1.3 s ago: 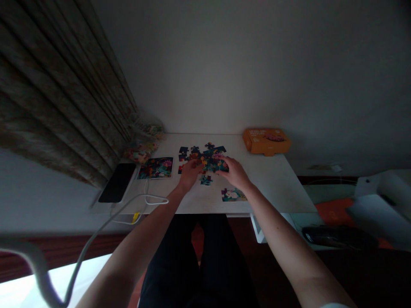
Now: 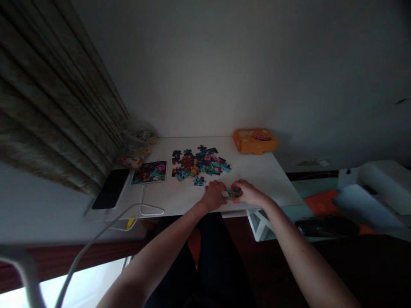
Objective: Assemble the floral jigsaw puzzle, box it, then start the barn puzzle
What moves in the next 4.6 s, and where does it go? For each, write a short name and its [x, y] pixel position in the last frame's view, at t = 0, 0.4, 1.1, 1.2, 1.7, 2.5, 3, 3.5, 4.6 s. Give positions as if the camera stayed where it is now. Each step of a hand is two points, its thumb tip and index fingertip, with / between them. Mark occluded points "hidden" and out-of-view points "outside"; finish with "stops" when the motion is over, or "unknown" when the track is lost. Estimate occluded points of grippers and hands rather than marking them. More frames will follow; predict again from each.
pile of floral jigsaw pieces: [202, 163] [202, 163] [203, 162] [203, 163] [200, 161] [201, 157] stops
joined white-flower jigsaw pieces: [225, 193] [226, 193] [197, 191] stops
left hand: [223, 202]/[225, 189] [225, 200]/[225, 190] [202, 171]/[203, 171] [196, 168]/[196, 168] [193, 167]/[187, 158] [197, 155]/[195, 149] [194, 156]/[194, 149] [195, 156]/[196, 148] [201, 149]/[195, 145]
right hand: [234, 200]/[231, 191] [233, 198]/[231, 191] [231, 190]/[231, 187] [230, 189]/[231, 187] [215, 168]/[218, 161] [200, 154]/[209, 145] [198, 155]/[206, 151] [200, 155]/[204, 150] [202, 147]/[204, 145]

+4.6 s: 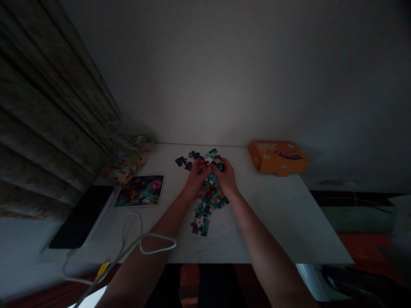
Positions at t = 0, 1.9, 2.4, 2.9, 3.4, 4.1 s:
pile of floral jigsaw pieces: [210, 173] [204, 169] [207, 171] [213, 169] [282, 162] [277, 174]
orange cardboard box: [278, 157] [282, 165] stops
left hand: [210, 167]/[203, 158] [205, 164]/[199, 158] [210, 167]/[205, 158] [210, 167]/[211, 160] [183, 161]/[182, 158] [183, 162]/[182, 158]
right hand: [211, 163]/[214, 159] [287, 134]/[287, 141] [212, 163]/[215, 160] [213, 161]/[213, 162] [274, 161]/[277, 157] [270, 164]/[273, 166]

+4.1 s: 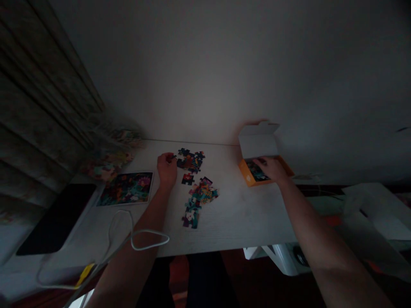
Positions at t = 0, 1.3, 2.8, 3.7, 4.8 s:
handful of floral jigsaw pieces: [191, 162] [186, 164] [196, 189] [192, 193] [257, 168]
left hand: [173, 159]/[172, 155] [189, 169]/[184, 154] [192, 171]/[188, 170] [185, 185]/[184, 187] [191, 216]/[188, 194]
right hand: [254, 161]/[256, 163] [187, 159]/[194, 164] [193, 195]/[199, 186] [189, 192]/[200, 188] [254, 159]/[256, 159]

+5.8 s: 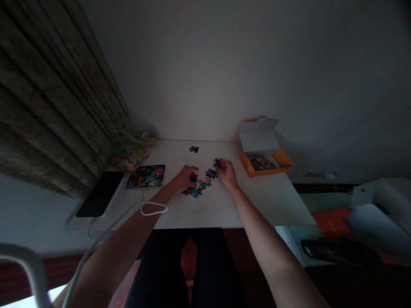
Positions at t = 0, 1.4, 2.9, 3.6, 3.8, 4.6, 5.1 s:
joined white-flower jigsaw pieces: [194, 181] [197, 191] [203, 181] [274, 151] [277, 155] hidden hidden
dark jigsaw piece: [194, 149] [194, 149] [194, 149] [195, 147] [196, 148] [221, 174] [218, 186]
left hand: [195, 186]/[198, 171] [196, 200]/[196, 188] [200, 175]/[198, 180] [200, 154]/[196, 146] [198, 152]/[197, 148] [219, 176]/[216, 169] [214, 181]/[214, 178]
right hand: [217, 168]/[219, 160] [208, 189]/[206, 178] [205, 183]/[206, 175] [268, 148]/[274, 148] [272, 150]/[276, 152] [221, 189]/[219, 181] [223, 191]/[215, 186]

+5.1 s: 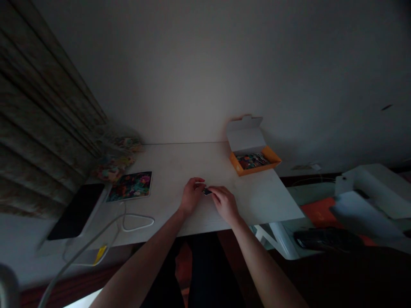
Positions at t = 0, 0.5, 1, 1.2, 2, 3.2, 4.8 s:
orange cardboard box: [252, 155] [252, 155] [251, 154] [251, 153] [257, 151] [246, 145] [248, 147]
dark jigsaw piece: [207, 190] [235, 170] hidden hidden hidden hidden hidden
left hand: [203, 184]/[203, 181] [189, 188]/[188, 180] [190, 188]/[189, 180] [190, 188]/[189, 180] [190, 188]/[189, 180] [190, 188]/[188, 180] [117, 136]/[113, 134]
right hand: [212, 194]/[205, 190] [234, 172]/[230, 169] [233, 154]/[241, 150] [225, 152]/[237, 146] [228, 148]/[233, 150] [231, 156]/[239, 146] [197, 155]/[208, 164]

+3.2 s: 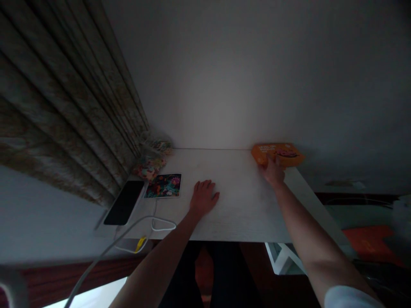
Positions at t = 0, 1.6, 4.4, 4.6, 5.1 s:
clear plastic bag of puzzle pieces: [150, 165] [155, 163] [234, 165] [236, 166] [232, 166]
left hand: [216, 193]/[215, 185] [157, 140]/[153, 138] [211, 175]/[212, 183] [220, 142]/[222, 151] [206, 156]/[206, 155]
right hand: [259, 164]/[268, 154] [225, 161]/[235, 171] [240, 157]/[234, 158] [240, 156]/[236, 157] [240, 156]/[238, 158]

